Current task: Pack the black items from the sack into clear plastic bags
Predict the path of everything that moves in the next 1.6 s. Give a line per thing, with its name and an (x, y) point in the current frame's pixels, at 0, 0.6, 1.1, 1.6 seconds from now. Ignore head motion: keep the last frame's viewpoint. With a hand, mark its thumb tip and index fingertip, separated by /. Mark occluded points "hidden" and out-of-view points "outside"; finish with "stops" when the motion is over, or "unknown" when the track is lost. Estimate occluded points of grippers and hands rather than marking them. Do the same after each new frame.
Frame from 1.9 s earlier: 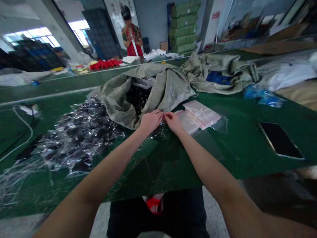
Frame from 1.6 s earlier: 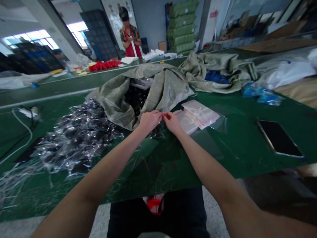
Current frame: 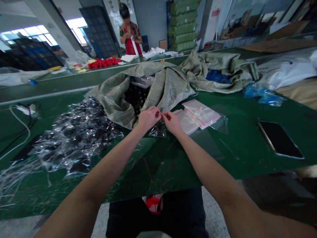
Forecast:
left hand: (159, 114)/(159, 114) (132, 102)/(130, 106) (155, 124)/(154, 123) (151, 124)/(152, 123)
right hand: (163, 116)/(161, 117) (166, 113)/(166, 113) (166, 113)/(167, 114) (162, 123)/(163, 121)

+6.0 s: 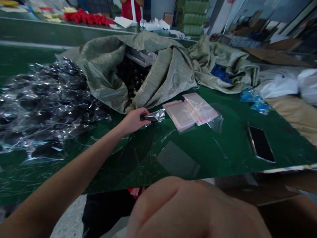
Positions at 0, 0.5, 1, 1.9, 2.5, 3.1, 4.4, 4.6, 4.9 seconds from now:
clear plastic bag with black item inside: (154, 117) (142, 111) (53, 87) hidden hidden hidden hidden hidden hidden
black oval item: hidden hidden hidden hidden (146, 114) (151, 104) hidden hidden hidden
clear self-seal plastic bag: (180, 115) (180, 115) (180, 115) (180, 115) (181, 112) (179, 111) (141, 102) (141, 97) (144, 96)
left hand: (151, 122)/(150, 117) (139, 117)/(138, 111) (56, 86)/(56, 81) (144, 82)/(139, 81) (148, 118)/(150, 112) (156, 106)/(157, 104) (144, 93)/(144, 92) (141, 89)/(139, 87) (146, 96)/(148, 87)

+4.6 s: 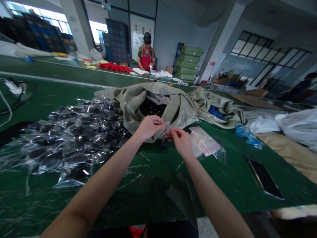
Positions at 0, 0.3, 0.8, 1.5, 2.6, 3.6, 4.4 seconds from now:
black oval item: hidden hidden hidden hidden hidden (171, 123) (165, 130)
clear self-seal plastic bag: (166, 132) (168, 132) (181, 136) (179, 140) (163, 127) (153, 114) (154, 120)
left hand: (166, 127)/(164, 125) (170, 132)/(171, 125) (178, 190)/(175, 175) (173, 132)/(165, 128) (163, 126)/(161, 125) (155, 121)/(151, 126) (152, 121)/(148, 122)
right hand: (170, 129)/(169, 131) (170, 127)/(167, 127) (176, 125)/(175, 126) (170, 124)/(166, 126) (169, 125)/(172, 132) (171, 124)/(171, 121) (170, 130)/(166, 130)

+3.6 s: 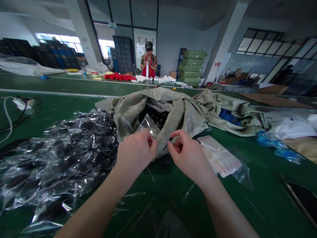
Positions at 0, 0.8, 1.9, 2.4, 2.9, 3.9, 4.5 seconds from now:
black oval item: (172, 140) (162, 153) (163, 140) (161, 137) (162, 136) (163, 135) (167, 134)
clear self-seal plastic bag: (148, 129) (151, 136) (152, 133) (147, 129) (148, 130) (154, 127) (158, 124)
left hand: (151, 138)/(147, 144) (149, 137)/(145, 138) (155, 137)/(151, 142) (155, 136)/(150, 140) (157, 137)/(154, 139) (161, 140)/(157, 142) (165, 145)/(157, 151)
right hand: (172, 142)/(172, 138) (169, 154)/(164, 153) (160, 146)/(164, 140) (160, 142)/(162, 135) (162, 141)/(163, 133) (167, 137)/(167, 130) (170, 135)/(171, 131)

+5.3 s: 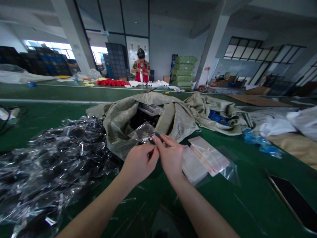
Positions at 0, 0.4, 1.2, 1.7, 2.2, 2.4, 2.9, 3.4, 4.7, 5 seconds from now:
black oval item: (155, 138) (152, 140) (164, 153) (166, 185) (162, 178) (163, 168) (162, 179) (162, 169) (161, 169) (164, 171)
clear self-seal plastic bag: (146, 134) (151, 140) (167, 151) (166, 182) (163, 178) (164, 169) (164, 182) (165, 168) (161, 166) (164, 167)
left hand: (157, 149)/(152, 160) (152, 143)/(147, 154) (160, 144)/(157, 151) (162, 169)/(156, 169) (161, 166)/(154, 169) (157, 170)/(150, 179) (153, 182)/(153, 177) (164, 172)/(158, 163) (163, 155)/(161, 156) (164, 155)/(163, 159)
right hand: (155, 138)/(155, 135) (159, 139)/(155, 138) (176, 139)/(176, 134) (170, 170)/(169, 164) (173, 177)/(172, 177) (174, 178)/(172, 176) (177, 181)/(174, 180) (181, 168)/(181, 168) (170, 156)/(169, 158) (173, 156)/(173, 158)

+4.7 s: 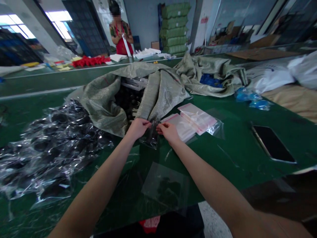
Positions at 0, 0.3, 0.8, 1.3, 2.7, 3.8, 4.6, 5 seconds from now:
black oval item: (151, 137) (154, 137) (154, 136) (152, 131) (159, 135) (157, 134) (156, 132) (152, 136)
clear self-seal plastic bag: (151, 134) (154, 134) (154, 133) (152, 128) (159, 133) (157, 133) (156, 129) (152, 133)
left hand: (151, 124)/(151, 127) (152, 124)/(152, 128) (153, 130)/(153, 132) (148, 121)/(148, 122) (161, 121)/(159, 122) (158, 121)/(159, 122) (118, 106)/(117, 112) (149, 129)/(149, 132)
right hand: (158, 125)/(158, 127) (161, 124)/(161, 126) (163, 123)/(163, 124) (163, 123)/(164, 124) (163, 123)/(159, 121) (162, 124)/(157, 123) (166, 120)/(165, 120) (163, 122)/(162, 121)

